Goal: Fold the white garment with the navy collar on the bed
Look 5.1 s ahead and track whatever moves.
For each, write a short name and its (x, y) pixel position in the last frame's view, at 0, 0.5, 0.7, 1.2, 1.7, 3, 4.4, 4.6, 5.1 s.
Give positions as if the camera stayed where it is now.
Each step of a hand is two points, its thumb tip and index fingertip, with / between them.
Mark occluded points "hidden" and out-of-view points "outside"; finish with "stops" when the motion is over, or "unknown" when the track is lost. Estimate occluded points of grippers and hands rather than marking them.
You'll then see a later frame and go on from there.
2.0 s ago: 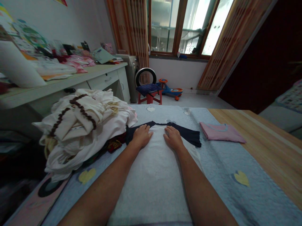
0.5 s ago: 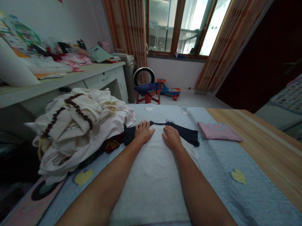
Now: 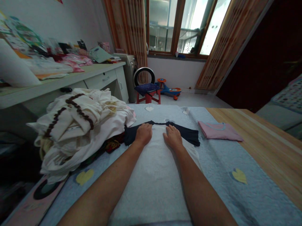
left hand: (151, 130)/(152, 127) (151, 131)/(151, 127) (152, 135)/(150, 127) (150, 136)/(144, 127) (148, 138)/(149, 131) (150, 139)/(146, 130) (148, 144)/(149, 136) (147, 144)/(149, 136) (154, 150)/(152, 138)
right hand: (164, 133)/(166, 127) (164, 133)/(167, 127) (164, 133)/(167, 127) (164, 133)/(168, 127) (164, 133)/(168, 127) (166, 133)/(168, 127) (152, 147)/(152, 139) (149, 154)/(148, 142) (157, 150)/(159, 139)

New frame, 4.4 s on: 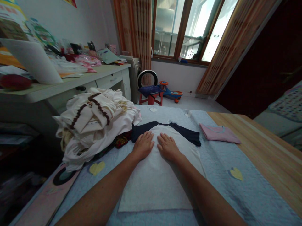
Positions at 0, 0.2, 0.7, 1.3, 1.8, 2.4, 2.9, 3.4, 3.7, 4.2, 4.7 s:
left hand: (153, 142)/(154, 135) (153, 142)/(154, 135) (158, 148)/(156, 137) (159, 151)/(160, 140) (160, 152)/(160, 140) (160, 147)/(159, 137) (160, 131)/(157, 123) (157, 132)/(154, 124) (157, 131)/(154, 124) (157, 131)/(153, 124) (153, 130)/(154, 130)
right hand: (157, 145)/(157, 137) (154, 151)/(153, 141) (161, 148)/(163, 138) (167, 138)/(169, 131) (165, 134)/(167, 127) (167, 130)/(171, 124) (168, 130)/(172, 124) (169, 131)/(173, 125) (172, 132)/(176, 127) (179, 132)/(181, 128) (183, 134)/(180, 131)

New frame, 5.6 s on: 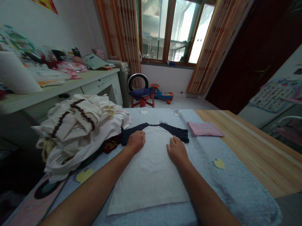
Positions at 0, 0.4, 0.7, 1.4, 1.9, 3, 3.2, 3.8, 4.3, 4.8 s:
left hand: (144, 138)/(145, 137) (146, 149)/(145, 140) (144, 151)/(143, 141) (152, 169)/(153, 153) (148, 161)/(149, 150) (150, 168)/(150, 151) (150, 168)/(150, 151) (157, 163)/(157, 150) (156, 156)/(156, 145) (142, 153)/(140, 143)
right hand: (168, 144)/(171, 138) (169, 147)/(171, 140) (169, 148)/(171, 141) (168, 151)/(164, 147) (156, 159)/(155, 148) (164, 152)/(168, 142) (167, 150)/(172, 142) (169, 151)/(175, 143) (169, 151)/(172, 143) (169, 151)/(172, 143)

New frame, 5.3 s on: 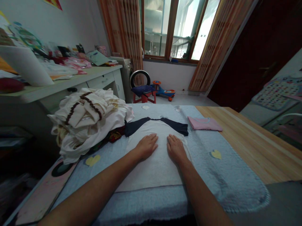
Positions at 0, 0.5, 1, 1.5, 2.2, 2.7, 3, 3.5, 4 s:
left hand: (157, 146)/(158, 138) (154, 134)/(152, 127) (150, 139)/(147, 131) (149, 138)/(146, 131) (153, 135)/(152, 129) (154, 128)/(151, 122) stops
right hand: (168, 144)/(167, 137) (169, 144)/(167, 137) (166, 145)/(167, 137) (152, 139)/(152, 132) (160, 132)/(162, 126) (160, 132)/(161, 126) (157, 129)/(158, 123) (155, 126)/(158, 121) (159, 130)/(163, 124)

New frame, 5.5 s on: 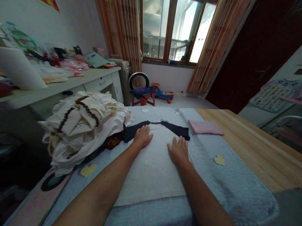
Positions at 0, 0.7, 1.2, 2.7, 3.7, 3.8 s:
left hand: (152, 134)/(149, 128) (146, 136)/(146, 131) (143, 143)/(140, 134) (146, 157)/(146, 145) (160, 142)/(156, 134) (157, 142)/(152, 133)

